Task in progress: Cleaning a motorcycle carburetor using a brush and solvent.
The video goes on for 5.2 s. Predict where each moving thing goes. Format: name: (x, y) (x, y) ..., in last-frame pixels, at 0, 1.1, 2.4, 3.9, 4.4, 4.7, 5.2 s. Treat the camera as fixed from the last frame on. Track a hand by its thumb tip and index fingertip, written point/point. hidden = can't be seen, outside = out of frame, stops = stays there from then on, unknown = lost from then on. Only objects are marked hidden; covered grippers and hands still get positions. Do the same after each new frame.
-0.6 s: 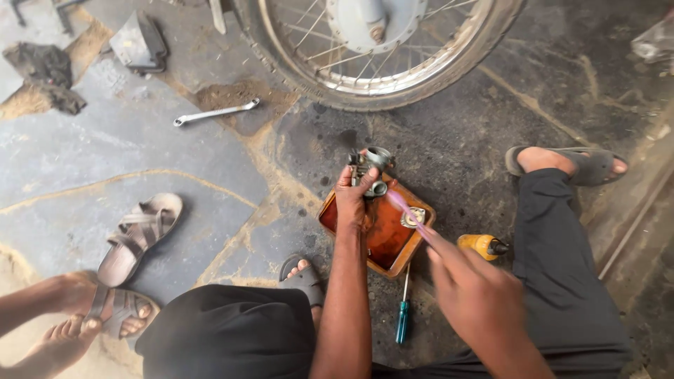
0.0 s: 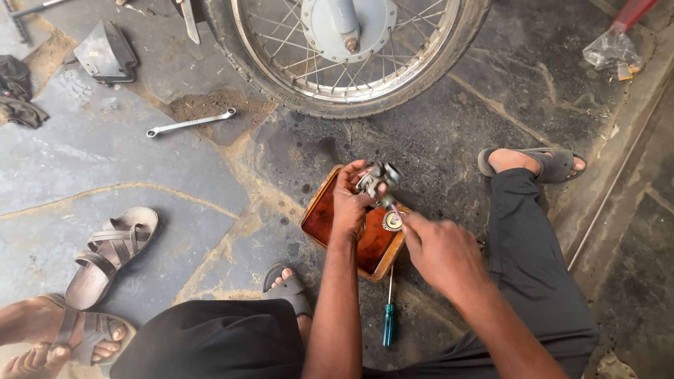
metal carburetor body: (377, 182) (377, 191) (385, 185) (398, 185) (401, 186) stops
pink toothbrush: (397, 213) (412, 200) (363, 219) stops
yellow squeeze bottle: (463, 241) (463, 241) (496, 196) (505, 200) (504, 204) (501, 224) (488, 214)
left hand: (382, 185)/(366, 161) (379, 199)/(378, 180) (386, 188)/(379, 180) (387, 181)/(391, 180) (392, 185)/(392, 180) stops
right hand: (408, 229)/(409, 222) (408, 233)/(405, 235) (495, 197)/(497, 188) (467, 207)/(526, 184) (462, 207)/(523, 188) (463, 225)/(529, 202) (449, 220)/(508, 200)

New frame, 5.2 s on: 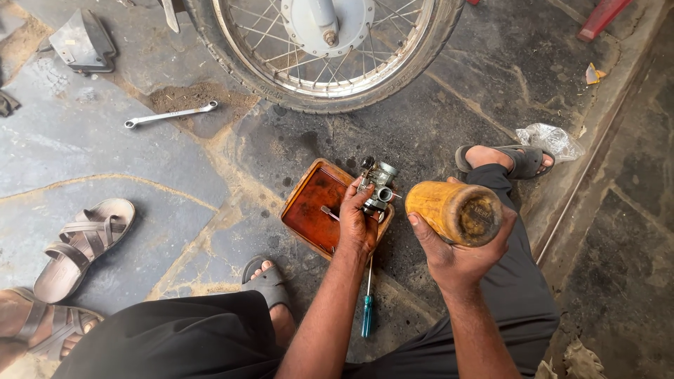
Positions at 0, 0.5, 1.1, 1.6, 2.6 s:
metal carburetor body: (378, 186) (373, 191) (345, 183) (317, 184) (346, 184)
pink toothbrush: (333, 215) (333, 215) (333, 215) (335, 202) (281, 149)
yellow squeeze bottle: (452, 212) (455, 207) (423, 233) stops
left hand: (371, 186)/(368, 176) (339, 184)/(364, 178) (323, 187)/(333, 172) (285, 182)/(306, 175) (344, 192)/(338, 166)
right hand: (419, 218)/(473, 198) (437, 212)/(474, 192) (419, 222)/(426, 232) (354, 250)/(362, 236) (378, 254)/(374, 230)

